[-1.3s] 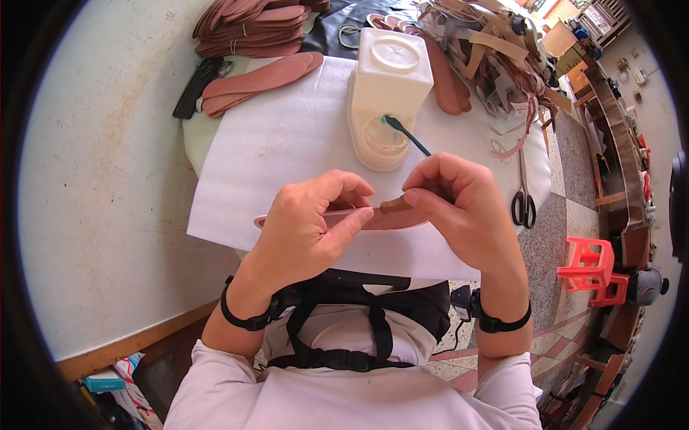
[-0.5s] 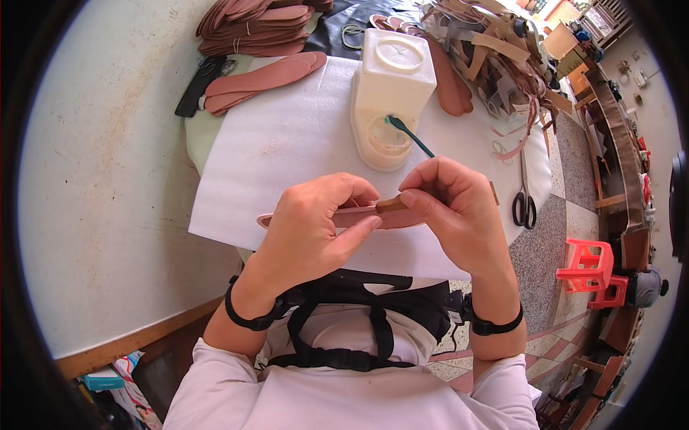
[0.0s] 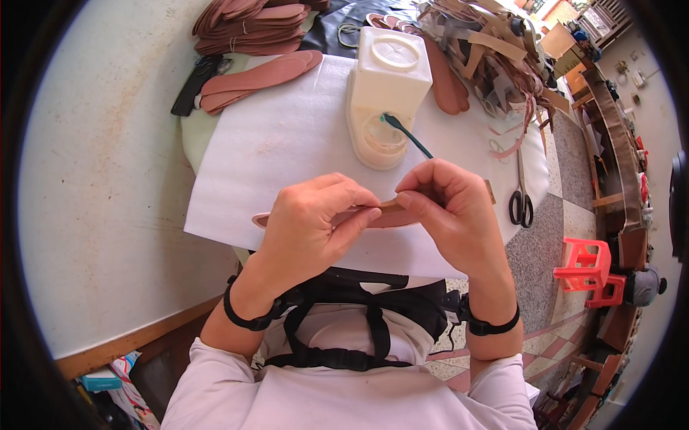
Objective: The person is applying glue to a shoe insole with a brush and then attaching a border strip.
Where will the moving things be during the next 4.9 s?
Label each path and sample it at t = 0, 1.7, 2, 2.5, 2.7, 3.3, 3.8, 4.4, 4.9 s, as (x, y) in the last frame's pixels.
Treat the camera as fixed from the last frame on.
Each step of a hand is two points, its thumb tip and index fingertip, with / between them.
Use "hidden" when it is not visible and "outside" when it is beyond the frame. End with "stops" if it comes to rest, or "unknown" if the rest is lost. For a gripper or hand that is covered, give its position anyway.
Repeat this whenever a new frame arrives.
tan border strip: (390, 203) (403, 208) (403, 208) (400, 209) (399, 208) (398, 206) (399, 213) stops
right hand: (404, 196)/(405, 195) (434, 203)/(430, 199) (434, 206)/(433, 202) (432, 211)/(428, 208) (431, 211)/(426, 206) (427, 208)/(428, 202) (423, 216)/(428, 211) (424, 216)/(429, 211) (446, 207)/(447, 202)

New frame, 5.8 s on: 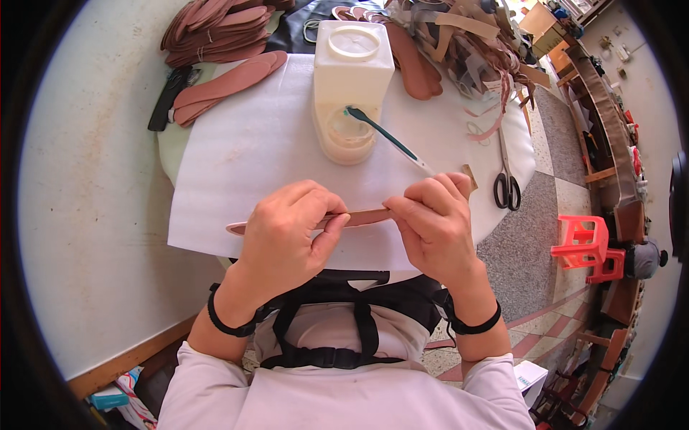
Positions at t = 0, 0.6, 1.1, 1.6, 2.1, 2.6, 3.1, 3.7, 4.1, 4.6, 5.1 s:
tan border strip: (367, 211) (352, 222) (366, 213) (365, 219) (364, 219) (364, 213) (378, 213) (379, 219) (373, 221) stops
left hand: (337, 216)/(334, 214) (334, 222)/(334, 219) (339, 218)/(338, 216) (334, 221)/(334, 218) (335, 222)/(336, 217) (336, 217)/(337, 214) (361, 215)/(362, 208) (356, 223)/(355, 218) (348, 228)/(349, 224) (350, 224)/(351, 219) (346, 221)/(350, 216)
right hand: (399, 215)/(397, 208) (373, 226)/(370, 221) (394, 217)/(390, 211) (392, 222)/(388, 210) (390, 221)/(386, 217) (386, 218)/(386, 210) (391, 213)/(396, 210) (398, 218)/(403, 213) (394, 220)/(399, 218) stops

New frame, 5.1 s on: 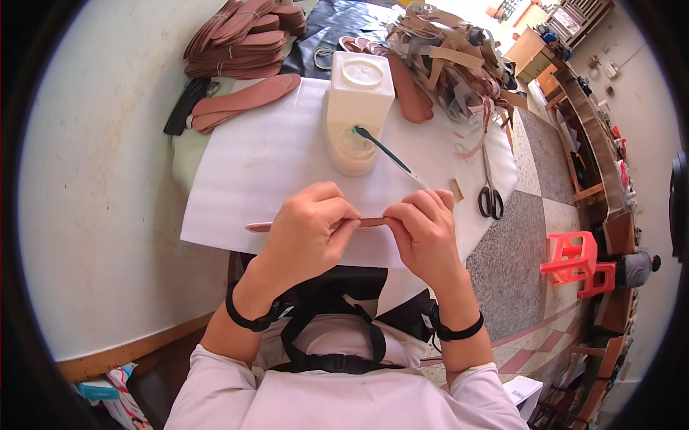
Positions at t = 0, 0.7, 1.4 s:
tan border strip: (372, 219) (369, 221) (358, 226)
right hand: (389, 219)/(392, 217) (391, 225)/(389, 218) (376, 234)/(372, 224)

